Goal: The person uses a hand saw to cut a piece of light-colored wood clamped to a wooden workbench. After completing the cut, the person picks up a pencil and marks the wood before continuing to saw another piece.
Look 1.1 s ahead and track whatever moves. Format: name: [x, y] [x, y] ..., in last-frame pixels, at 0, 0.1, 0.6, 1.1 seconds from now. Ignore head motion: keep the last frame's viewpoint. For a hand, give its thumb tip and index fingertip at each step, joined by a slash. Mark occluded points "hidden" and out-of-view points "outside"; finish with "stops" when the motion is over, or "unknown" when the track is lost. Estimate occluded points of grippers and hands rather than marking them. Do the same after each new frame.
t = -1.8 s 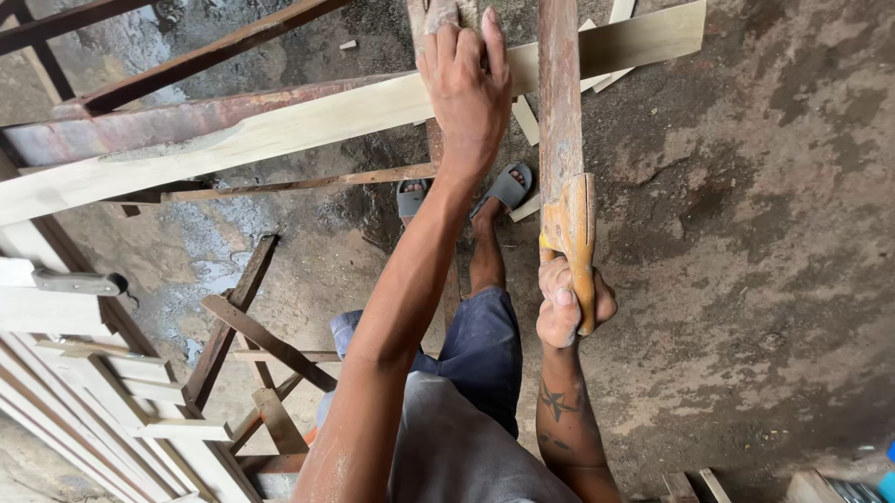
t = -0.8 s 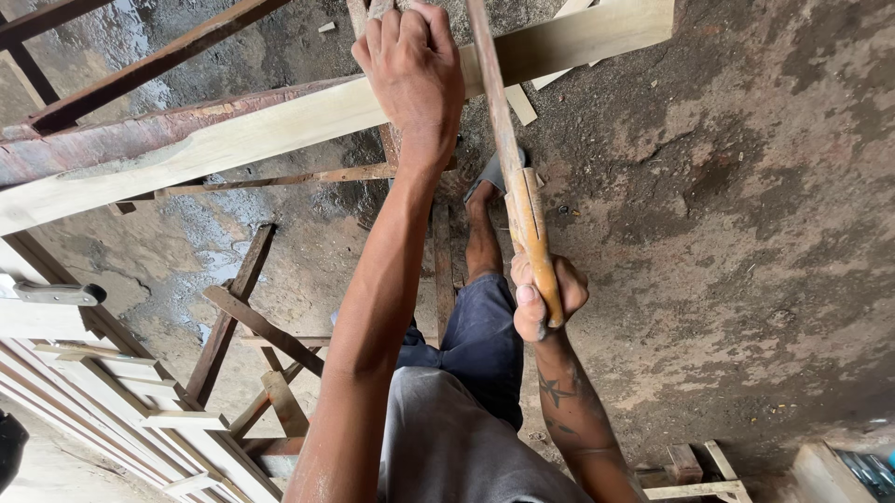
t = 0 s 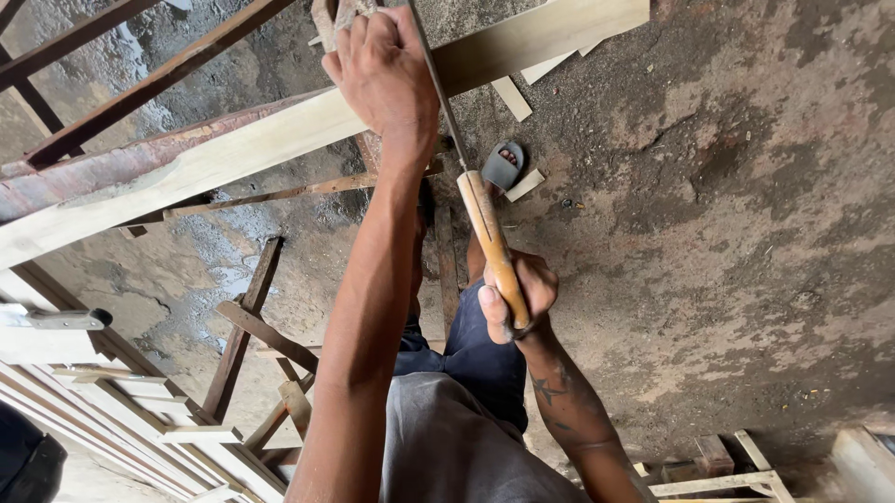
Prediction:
hand saw with orange handle: [460, 154] [460, 155] [461, 162] [475, 190]
right hand: [489, 284]/[492, 278] [488, 286]/[493, 281] [488, 296]/[493, 289] [514, 337]/[518, 333]

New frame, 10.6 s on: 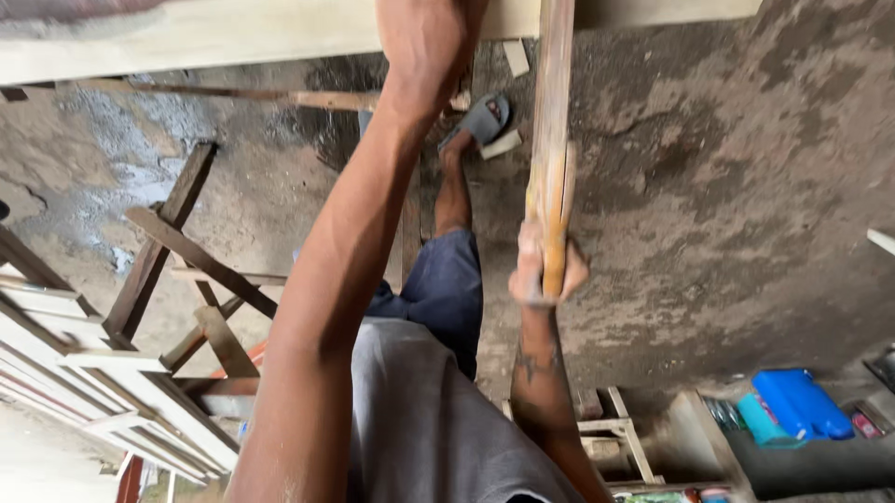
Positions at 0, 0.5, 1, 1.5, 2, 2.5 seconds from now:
hand saw with orange handle: [552, 126] [549, 122] [541, 110] [536, 105] [536, 74] [540, 103]
right hand: [532, 249]/[544, 238] [527, 250]/[530, 239] [530, 250]/[534, 230] [525, 256]/[535, 234] [524, 221]/[538, 197] [536, 262]/[555, 238]

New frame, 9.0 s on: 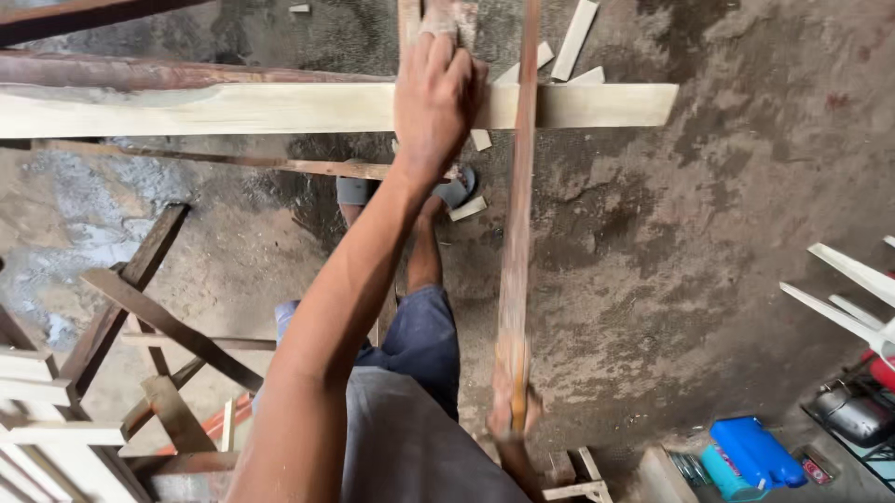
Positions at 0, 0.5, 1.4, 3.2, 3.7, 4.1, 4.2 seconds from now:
hand saw with orange handle: [519, 217] [515, 205] [508, 180] [510, 183] [502, 195] [496, 234] [537, 248]
long light wood plank: [329, 108] [350, 106] [341, 109] [326, 99] [326, 98] [246, 98] [248, 95]
left hand: [482, 62]/[466, 69] [471, 59]/[459, 68] [461, 62]/[450, 82] [459, 66]/[448, 71] stops
right hand: [506, 386]/[507, 379] [500, 324]/[501, 321] [500, 294]/[500, 293] [500, 293]/[502, 289] [489, 314]/[493, 313] [494, 370]/[497, 371] [525, 401]/[528, 401]

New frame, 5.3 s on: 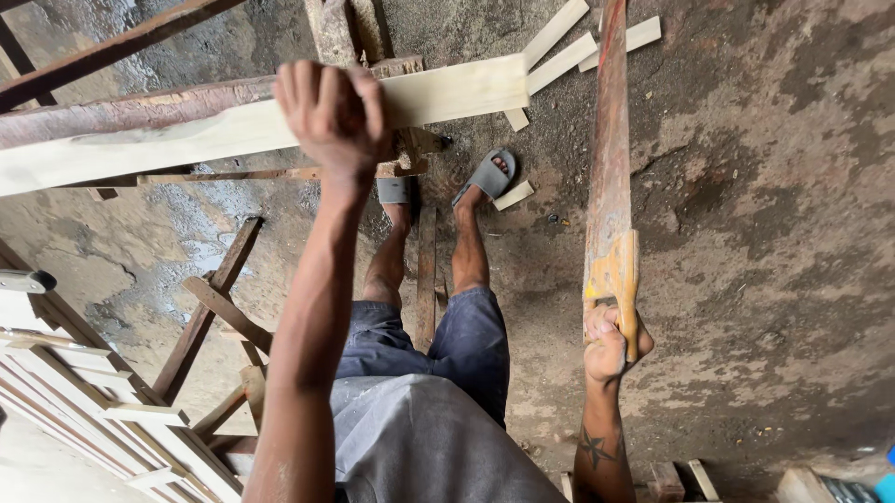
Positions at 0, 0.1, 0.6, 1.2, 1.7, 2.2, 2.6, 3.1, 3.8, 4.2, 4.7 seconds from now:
hand saw with orange handle: [613, 182] [617, 176] [655, 164] [229, 145] outside outside outside outside stops
long light wood plank: [252, 129] [255, 123] [235, 131] [175, 137] stops
short light wood block: hidden hidden [73, 382] [73, 382] [73, 382] [73, 382] [101, 361] [86, 380] [78, 385] [240, 215] [422, 91]
wooden pencil: hidden hidden hidden [47, 344] [47, 344] [47, 344] [47, 344] [65, 332] [101, 313] [373, 159] [556, 133]
left hand: [354, 70]/[347, 97] [360, 60]/[353, 85] [320, 88]/[313, 77] [197, 217]/[201, 200] [54, 313]/[65, 305] [116, 354]/[98, 367] [142, 354]/[106, 358] [132, 371]/[99, 390] [117, 393]/[99, 378] [288, 231]/[245, 176] [433, 123]/[423, 51]
right hand: [608, 323]/[605, 324] [614, 326]/[614, 325] [623, 355]/[627, 353] [460, 392]/[470, 336] [100, 232]/[151, 179] [152, 143]/[143, 127] [60, 231]/[61, 175] [125, 330]/[112, 318] [154, 314]/[154, 303] [395, 172]/[390, 179] [504, 126]/[534, 106]

